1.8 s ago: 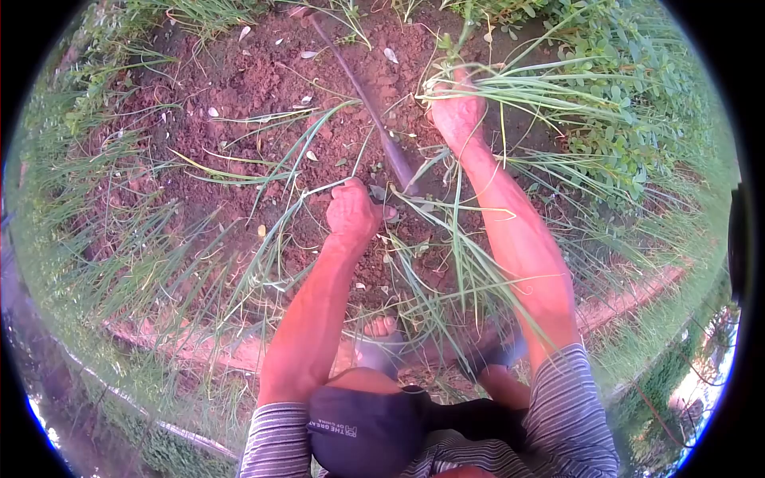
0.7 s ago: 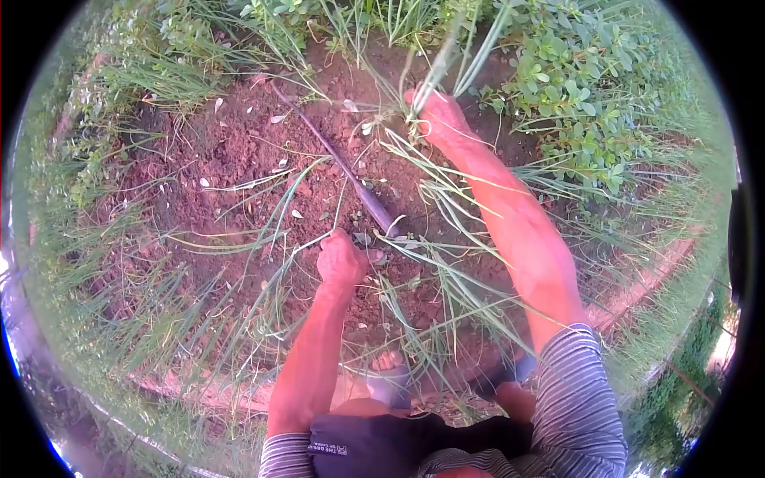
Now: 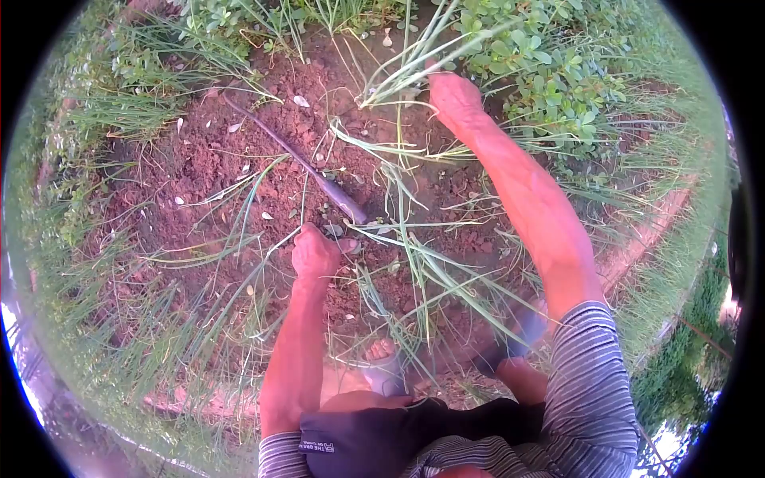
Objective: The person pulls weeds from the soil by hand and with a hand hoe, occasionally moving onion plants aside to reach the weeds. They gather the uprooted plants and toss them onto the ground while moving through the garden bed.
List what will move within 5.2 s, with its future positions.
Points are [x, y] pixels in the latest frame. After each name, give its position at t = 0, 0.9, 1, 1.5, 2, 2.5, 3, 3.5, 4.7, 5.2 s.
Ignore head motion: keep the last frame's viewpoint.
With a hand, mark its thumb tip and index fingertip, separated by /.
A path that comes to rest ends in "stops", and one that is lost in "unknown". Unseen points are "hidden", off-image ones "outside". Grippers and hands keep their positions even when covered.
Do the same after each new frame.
large bunch of leafy weeds: [540, 72] [540, 72] [540, 72] [540, 72] [535, 47] [531, 25] [529, 18] [581, 100] [587, 143] [547, 99]
left hand: [352, 244]/[314, 238] [354, 243]/[313, 238] [354, 243]/[315, 238] [355, 243]/[316, 238] [351, 243]/[315, 239] [352, 240]/[313, 240] [350, 240]/[314, 238] [353, 242]/[317, 240] [340, 232]/[327, 240] [341, 237]/[313, 238]
right hand: [438, 83]/[437, 71] [460, 96]/[456, 93] [465, 93]/[460, 90] [481, 105]/[478, 99] [429, 53]/[431, 43] [458, 45]/[455, 40] [465, 57]/[474, 57] [531, 24]/[536, 26] [558, 170]/[553, 165] [497, 108]/[507, 103]

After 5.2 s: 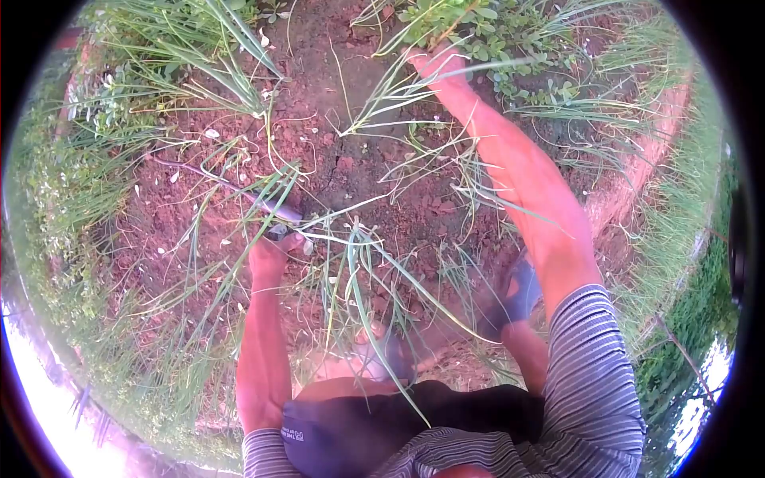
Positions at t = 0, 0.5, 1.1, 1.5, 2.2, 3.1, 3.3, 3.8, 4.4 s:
large bunch of leafy weeds: [440, 18] [349, 35] [548, 25] [502, 43] [415, 57] [393, 70] [392, 82] [436, 68] hidden
right hand: [404, 52]/[419, 42] [399, 54]/[403, 41] [450, 21]/[448, 35] [475, 95]/[475, 85] [452, 90]/[457, 81] [424, 127]/[428, 112] [416, 146]/[415, 119] [435, 115]/[433, 105] [654, 449]/[654, 451]

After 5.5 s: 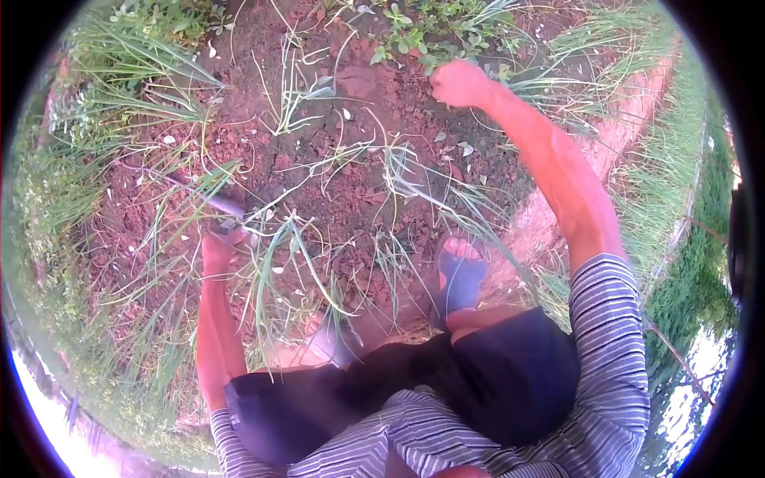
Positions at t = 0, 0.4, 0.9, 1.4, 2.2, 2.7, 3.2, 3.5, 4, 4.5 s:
bunch of small-leaved weeds: [433, 33] [433, 33] [433, 33] [433, 33] [433, 33] [435, 23] [438, 16] [428, 27] [433, 21] [439, 64]
right hand: [437, 86]/[439, 84] [468, 90]/[471, 84] [414, 93]/[419, 86] [431, 65]/[431, 60] [422, 83]/[414, 75] [424, 59]/[430, 64] [421, 59]/[427, 56] [428, 68]/[426, 68] [427, 59]/[430, 59] [425, 43]/[431, 32]

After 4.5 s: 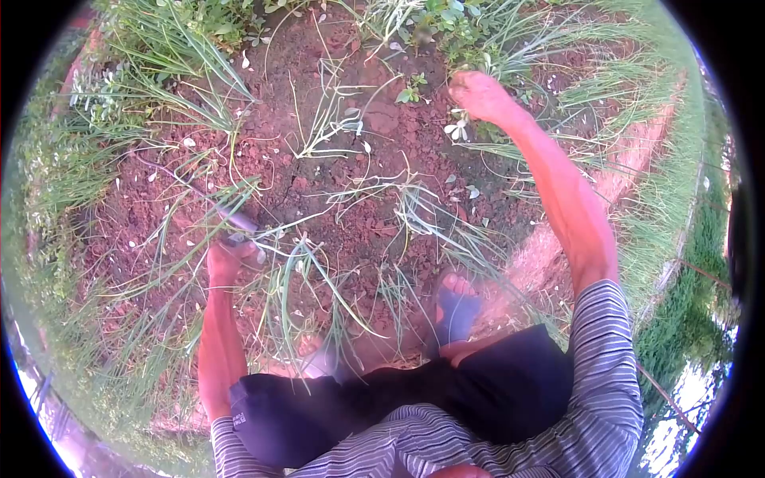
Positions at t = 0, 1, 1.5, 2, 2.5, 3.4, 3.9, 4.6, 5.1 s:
bunch of small-leaved weeds: [459, 110] [446, 94] [445, 91] [460, 92] [446, 96] [433, 102] [438, 103] [390, 108] [413, 131]
right hand: [450, 89]/[455, 78] [444, 74]/[443, 58] [441, 71]/[441, 69] [445, 69]/[464, 67] [442, 72]/[444, 71] [413, 56]/[408, 50] [417, 65]/[421, 66] [355, 57]/[348, 47] [379, 97]/[377, 98]

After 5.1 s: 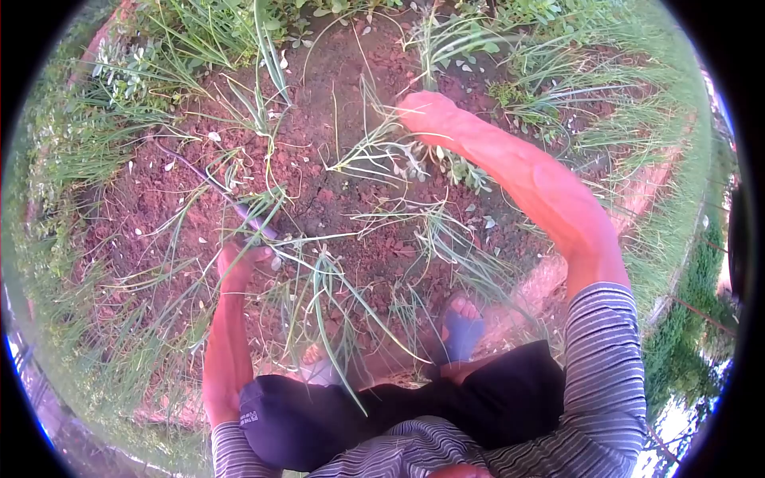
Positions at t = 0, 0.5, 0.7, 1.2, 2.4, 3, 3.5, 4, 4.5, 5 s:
metal hand hoe: [224, 195] [224, 195] [224, 195] [224, 195] [203, 154] [609, 363] [517, 230] [483, 188] [487, 193] [482, 152]
bunch of small-leaved weeds: [448, 161] [641, 412] hidden hidden hidden hidden hidden hidden hidden hidden
left hand: [271, 251]/[253, 254] [272, 252]/[253, 238] [273, 253]/[258, 259] [269, 254]/[245, 239] [263, 250]/[244, 250] [257, 237]/[251, 234] [266, 323]/[263, 314] [275, 356]/[271, 353] [266, 345]/[263, 342] [260, 342]/[257, 338]
right hand: [418, 122]/[414, 122] [637, 418]/[640, 406] [618, 466]/[621, 461] [495, 183]/[488, 169] [213, 272]/[235, 233] [554, 410]/[553, 406] [528, 305]/[533, 301] [501, 242]/[500, 243] [497, 257]/[501, 258] [503, 208]/[503, 212]

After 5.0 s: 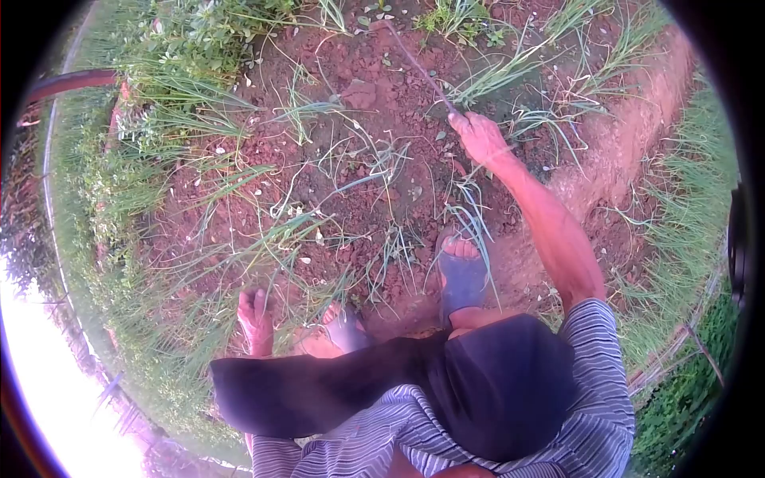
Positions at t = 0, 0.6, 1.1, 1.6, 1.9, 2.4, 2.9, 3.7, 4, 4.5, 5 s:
metal hand hoe: [429, 80] [458, 115] [459, 133] [427, 86] [444, 105] [442, 85] [415, 55] [353, 76] [219, 261] [228, 332] [242, 353]
small wad of weed scraps: hidden hidden hidden hidden hidden hidden hidden [204, 258] [192, 272] [199, 330] [214, 351]
broad-leaved weed seedling: hidden hidden hidden outside outside outside outside [394, 43] [394, 43] [394, 43] [387, 39]
left hand: [261, 291]/[262, 291] [261, 299]/[263, 299] [268, 300]/[269, 299] [265, 303]/[267, 303] [269, 303]/[270, 301] [274, 307]/[277, 306] [276, 309]/[278, 308] [190, 264]/[196, 245] [158, 249]/[182, 249] [174, 315]/[190, 317] [191, 340]/[209, 342]
right hand: [458, 120]/[468, 127] [486, 165]/[494, 170] [492, 193]/[499, 190] [458, 141]/[468, 134] [468, 153]/[478, 151] [456, 141]/[465, 136] [425, 99]/[443, 102] [397, 154]/[412, 150] [284, 232]/[307, 210] [427, 73]/[426, 69] [397, 32]/[405, 27]

